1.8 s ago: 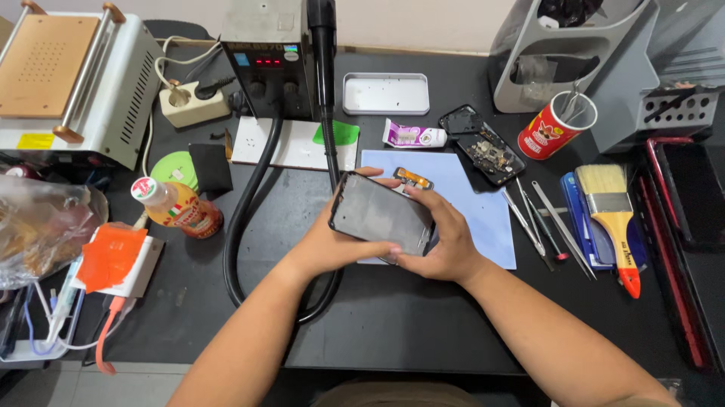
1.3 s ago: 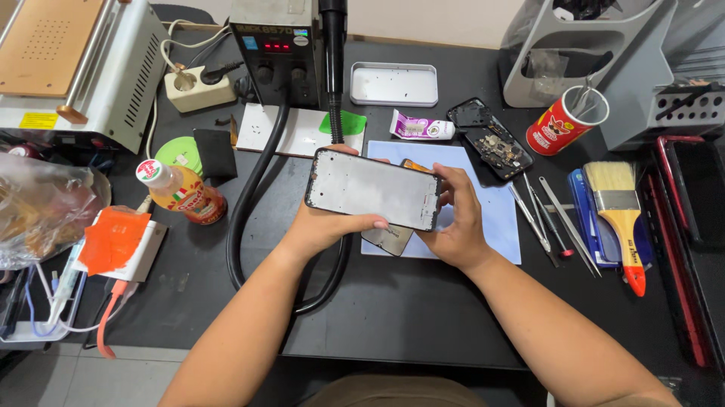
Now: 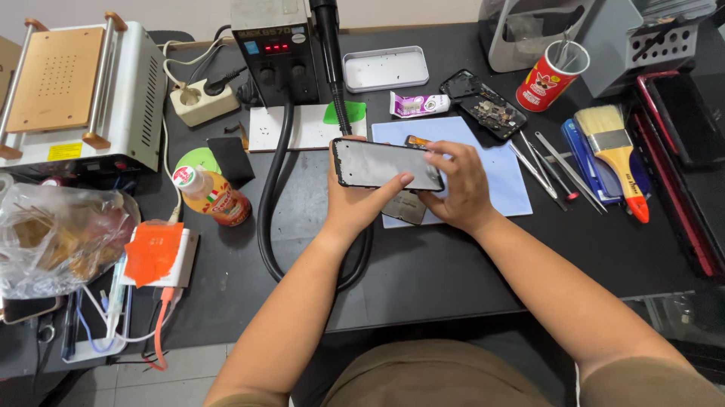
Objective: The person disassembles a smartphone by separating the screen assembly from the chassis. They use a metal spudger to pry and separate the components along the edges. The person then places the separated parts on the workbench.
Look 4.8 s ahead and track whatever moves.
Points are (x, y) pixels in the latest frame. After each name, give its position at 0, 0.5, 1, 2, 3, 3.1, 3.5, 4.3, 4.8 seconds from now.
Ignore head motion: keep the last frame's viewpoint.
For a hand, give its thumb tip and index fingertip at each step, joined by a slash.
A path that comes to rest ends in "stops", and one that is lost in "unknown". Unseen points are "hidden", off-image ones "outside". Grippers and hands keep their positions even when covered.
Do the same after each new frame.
black phone chassis with grey inner plate: (387, 165) (403, 160) (457, 172) (442, 194) (433, 195) stops
silver screen assembly with orange flex cable: (410, 190) (410, 190) (418, 165) (421, 147) stops
flat metal spudger: (570, 171) (570, 171) (570, 171) (570, 171) (570, 171) (570, 171) (570, 171) (558, 161) (573, 152)
left hand: (406, 179)/(366, 143) (430, 190)/(387, 137) (417, 211)/(400, 160) (434, 212)/(445, 187) (430, 213)/(447, 186) (433, 213)/(446, 187) stops
right hand: (421, 187)/(427, 154) (443, 178)/(432, 163) (502, 183)/(492, 166) (493, 164)/(487, 139) (551, 161)/(555, 138) (561, 171)/(563, 153) (556, 163)/(564, 153) (570, 166)/(572, 151) (592, 148)/(594, 138)

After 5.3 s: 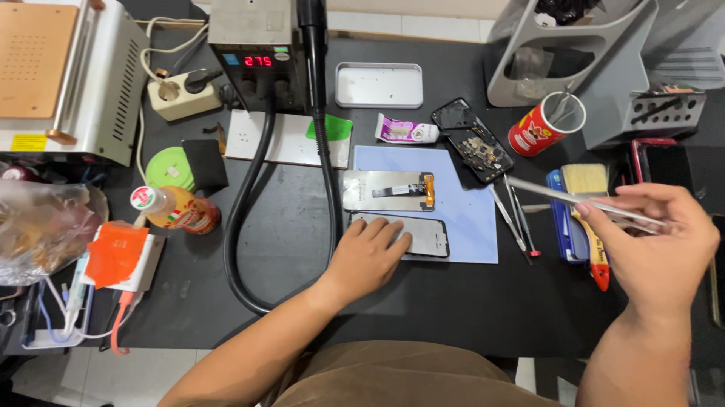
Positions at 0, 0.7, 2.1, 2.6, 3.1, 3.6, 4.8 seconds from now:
flat metal spudger: (587, 205) (638, 215) (535, 206) (547, 194) (541, 198) (542, 197) (485, 227)
right hand: (589, 209)/(621, 197) (678, 194)/(655, 183) (524, 192)/(517, 185) (548, 197)/(528, 182) (534, 196)/(536, 178) (531, 196)/(538, 185) (457, 233)/(440, 218)

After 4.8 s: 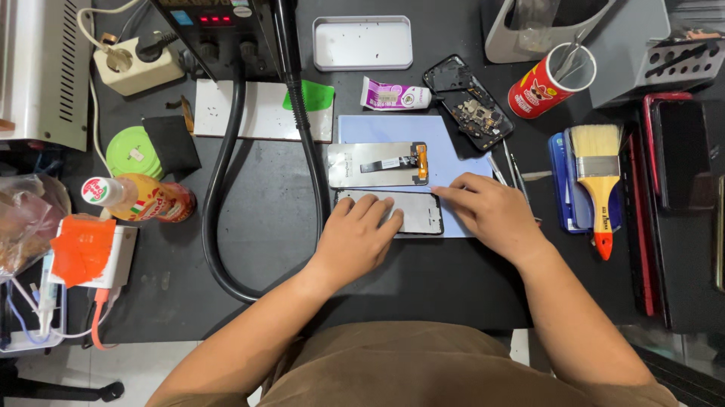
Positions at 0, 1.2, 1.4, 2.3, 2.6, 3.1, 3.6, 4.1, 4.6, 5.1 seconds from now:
flat metal spudger: (487, 207) (506, 210) (504, 211) (499, 214) (499, 217) (493, 224) (499, 214) (502, 203) (497, 188) (499, 188)
right hand: (452, 206)/(433, 190) (462, 215)/(454, 201) (461, 216)/(452, 199) (454, 213)/(454, 204) (456, 215)/(445, 195) (456, 215)/(458, 218) (454, 210)/(448, 196) (458, 208)/(443, 192) stops

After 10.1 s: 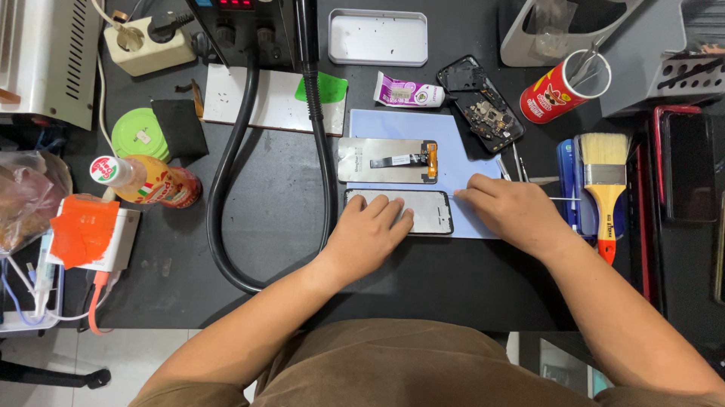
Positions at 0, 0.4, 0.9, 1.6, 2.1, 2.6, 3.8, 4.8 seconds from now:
black phone chassis with grey inner plate: (399, 213) (398, 211) (397, 214) (401, 213) (417, 191) (355, 162) (355, 155) (340, 140)
flat metal spudger: (515, 198) (517, 198) (517, 192) (490, 204) (458, 207) (421, 210) (431, 208) (417, 217)
left hand: (393, 230)/(407, 210) (393, 230)/(407, 210) (392, 231)/(406, 210) (397, 235)/(411, 216) (409, 221)/(426, 210) (359, 153)/(389, 128) (321, 134)/(389, 130) (303, 123)/(373, 115)
right hand: (474, 206)/(460, 197) (466, 206)/(464, 196) (471, 205)/(463, 196) (450, 241)/(461, 186) (428, 244)/(449, 179) (394, 216)/(418, 167) (398, 218)/(382, 208) (385, 218)/(385, 215)

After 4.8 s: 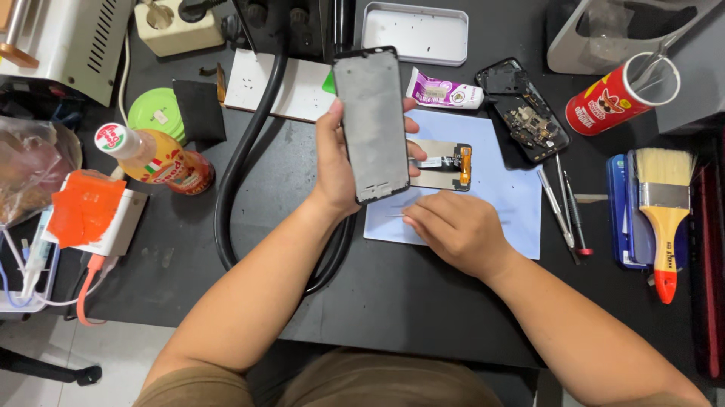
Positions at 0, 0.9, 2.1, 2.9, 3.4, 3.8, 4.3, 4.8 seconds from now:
black phone chassis with grey inner plate: (372, 124) (389, 138) (377, 134) stops
flat metal spudger: (451, 218) (459, 214) (453, 218) (457, 213) (453, 216) (452, 212) (467, 204) (461, 208)
left hand: (334, 100)/(410, 101) (351, 113)/(421, 115) (343, 113)/(413, 105) (341, 111)/(413, 104) (344, 112)/(414, 104) (341, 111)/(412, 103) (328, 108)/(409, 98) (334, 112)/(412, 101)
right hand: (413, 217)/(414, 212) (415, 212)/(415, 204) (415, 213)/(413, 201) (416, 209)/(414, 200) (412, 213)/(412, 199) (416, 208)/(416, 198) (427, 201)/(430, 193) (423, 205)/(419, 196)

